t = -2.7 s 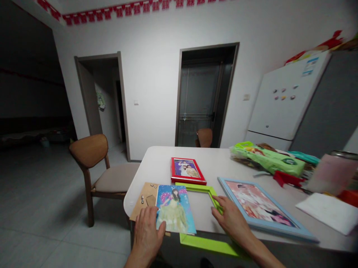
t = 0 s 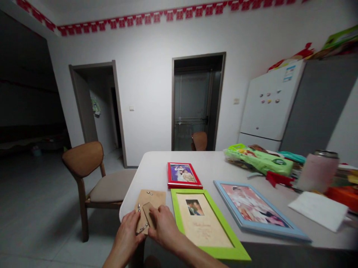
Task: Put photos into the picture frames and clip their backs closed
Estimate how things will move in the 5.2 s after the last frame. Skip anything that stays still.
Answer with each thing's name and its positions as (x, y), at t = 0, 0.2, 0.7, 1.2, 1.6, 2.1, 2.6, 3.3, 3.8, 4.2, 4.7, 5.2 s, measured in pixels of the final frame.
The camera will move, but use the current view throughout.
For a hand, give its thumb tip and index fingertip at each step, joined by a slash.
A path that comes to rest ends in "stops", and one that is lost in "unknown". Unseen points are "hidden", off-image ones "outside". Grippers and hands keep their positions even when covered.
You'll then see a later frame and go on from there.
green picture frame: (201, 220) (201, 220) (201, 220) (194, 218) (196, 219) (196, 220) (192, 216) (192, 219) (192, 220) (194, 223) (197, 222) (209, 190)
brown backing board of green frame: (149, 209) (158, 210) (200, 218) (195, 217) (197, 218) (196, 220) (192, 216) (189, 218) (188, 218) (191, 222) (196, 220) hidden
left hand: (139, 232)/(141, 213) (155, 231)/(154, 211) (198, 246)/(197, 232) (200, 259)/(193, 236) (197, 264)/(190, 238) (196, 261)/(189, 231) (196, 261)/(190, 232) (195, 261)/(188, 239) (195, 262)/(187, 241) outside/(189, 234) (203, 250)/(205, 241) (220, 213)/(214, 203)
right hand: (151, 229)/(150, 210) (171, 226)/(164, 207) (219, 232)/(206, 220) (208, 231)/(199, 220) (207, 209)/(203, 210) (211, 214)/(207, 216) (202, 246)/(194, 245) (183, 219)/(178, 221) (182, 216)/(179, 224) (184, 195)/(185, 198) (194, 189)/(194, 194) (217, 214)/(205, 209)

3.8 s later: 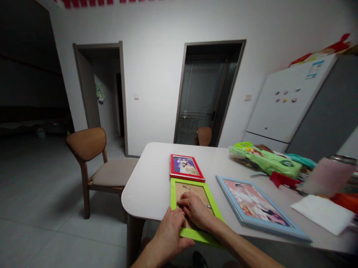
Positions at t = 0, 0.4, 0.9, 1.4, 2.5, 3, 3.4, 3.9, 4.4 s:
green picture frame: (195, 209) (196, 213) (199, 211) (216, 183) (257, 200) stops
larger red picture frame: (186, 167) (186, 167) (186, 167) (186, 167) (187, 164) (187, 180) (212, 198) (202, 216) (202, 215)
purple wedding photo: (186, 167) (186, 167) (186, 167) (186, 167) (187, 164) (187, 179) hidden hidden hidden
brown backing board of larger red frame: hidden hidden hidden hidden hidden hidden (211, 196) (201, 214) (201, 215)
left hand: (194, 247)/(188, 228) (195, 255)/(190, 222) (202, 237)/(204, 229) (229, 206)/(222, 196) (190, 188)/(186, 186) (183, 185)/(182, 183) (217, 233)/(217, 206) (216, 256)/(222, 238) (202, 258)/(199, 224)
right hand: (183, 205)/(180, 212) (186, 186)/(186, 188) (197, 181)/(196, 186) (221, 206)/(208, 201) (193, 180)/(190, 171) (190, 201)/(185, 191) (228, 189)/(216, 180) (220, 214)/(213, 206) (214, 208)/(209, 207)

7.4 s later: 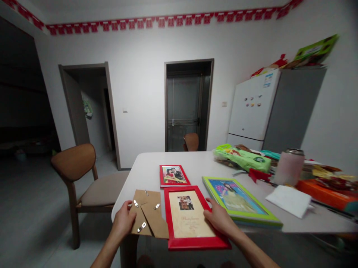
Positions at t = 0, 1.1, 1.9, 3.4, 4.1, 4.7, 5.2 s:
purple wedding photo: (190, 214) (164, 212) (164, 213) (191, 208) (188, 213) stops
brown backing board of larger red frame: (148, 213) (140, 212) (140, 212) (140, 212) (140, 212) (147, 209) (177, 209)
left hand: (134, 211)/(134, 202) (149, 223)/(149, 210) (163, 239)/(166, 218) (184, 228)/(181, 216) (183, 241)/(180, 219) (132, 232)/(135, 215) (169, 232)/(169, 216)
right hand: (207, 211)/(204, 199) (206, 213)/(202, 209) (177, 213)/(173, 209) unknown

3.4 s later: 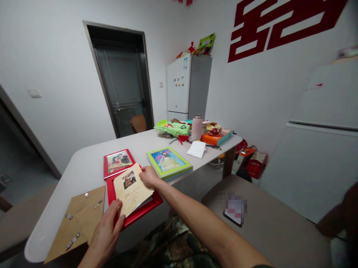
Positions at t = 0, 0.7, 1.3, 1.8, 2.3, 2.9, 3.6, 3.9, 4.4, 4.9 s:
larger red picture frame: (133, 194) (133, 194) (133, 194) (133, 194) (133, 194) (131, 197) (131, 197) (130, 198) stops
purple wedding photo: (133, 190) (130, 196) (128, 197) (128, 197) hidden hidden hidden hidden hidden hidden
brown backing board of larger red frame: (78, 221) (78, 221) (85, 216) (120, 198) (130, 196) (131, 197) (130, 195) (130, 195) (131, 198) (134, 199)
left hand: (124, 214)/(123, 202) (124, 227)/(121, 207) (63, 257)/(65, 234) (109, 227)/(108, 211) (120, 221)/(125, 214) (131, 234)/(125, 215) (132, 230)/(123, 210) (132, 232)/(124, 211) (130, 234)/(123, 215) (128, 242)/(121, 214)

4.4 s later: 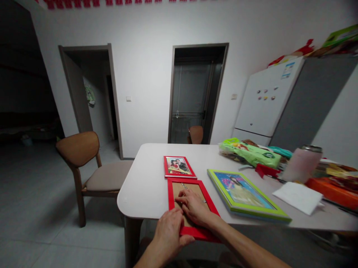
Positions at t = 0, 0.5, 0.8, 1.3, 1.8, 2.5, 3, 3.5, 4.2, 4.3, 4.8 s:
larger red picture frame: (192, 206) (193, 207) (196, 208) (214, 185) (247, 185) (246, 189) stops
purple wedding photo: hidden hidden hidden (217, 183) (247, 185) (246, 188) stops
smaller red picture frame: (178, 167) (178, 167) (178, 167) (178, 167) (178, 167) (178, 167) (183, 173) (184, 190) (185, 199) stops
photo of couple in red dress and dark suit: (178, 166) (178, 166) (178, 166) (178, 166) (178, 166) (178, 166) (182, 173) (182, 188) hidden hidden hidden
left hand: (195, 241)/(187, 217) (192, 247)/(184, 214) (196, 246)/(198, 220) (222, 192)/(209, 181) (241, 200)/(238, 193) (187, 191)/(182, 180) (188, 195)/(181, 181) (202, 210)/(204, 192) (174, 216)/(165, 200) (177, 223)/(170, 205) (187, 232)/(180, 210)
right hand: (182, 202)/(176, 203) (184, 183)/(185, 185) (200, 180)/(197, 184) (229, 193)/(217, 185) (261, 185)/(252, 182) (200, 195)/(197, 185) (204, 195)/(202, 186) (208, 196)/(204, 187) (190, 206)/(183, 196) (190, 209)/(182, 200) (185, 214)/(182, 215)

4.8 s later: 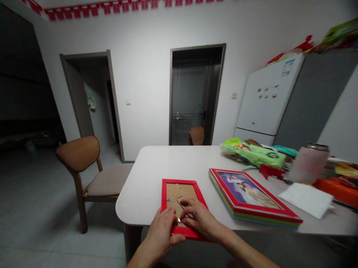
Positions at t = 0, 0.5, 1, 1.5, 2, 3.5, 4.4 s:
smaller red picture frame: (186, 207) (186, 209) (184, 208) (183, 208) (185, 208) (194, 202) (194, 208)
photo of couple in red dress and dark suit: hidden hidden hidden hidden hidden (188, 196) (166, 203)
brown backing board of smaller red frame: (184, 205) (186, 208) (183, 206) (183, 208) (184, 205) (142, 203) (142, 203)
left hand: (187, 240)/(180, 217) (186, 241)/(178, 213) (184, 241)/(178, 215) (185, 242)/(178, 214) (184, 239)/(178, 213) (182, 210)/(175, 190) (146, 212)/(148, 205)
right hand: (185, 221)/(181, 222) (199, 203)/(194, 203) (178, 197)/(175, 197) (179, 186)/(179, 189) (183, 199)/(183, 193) (203, 191)/(203, 178) (206, 202)/(203, 195)

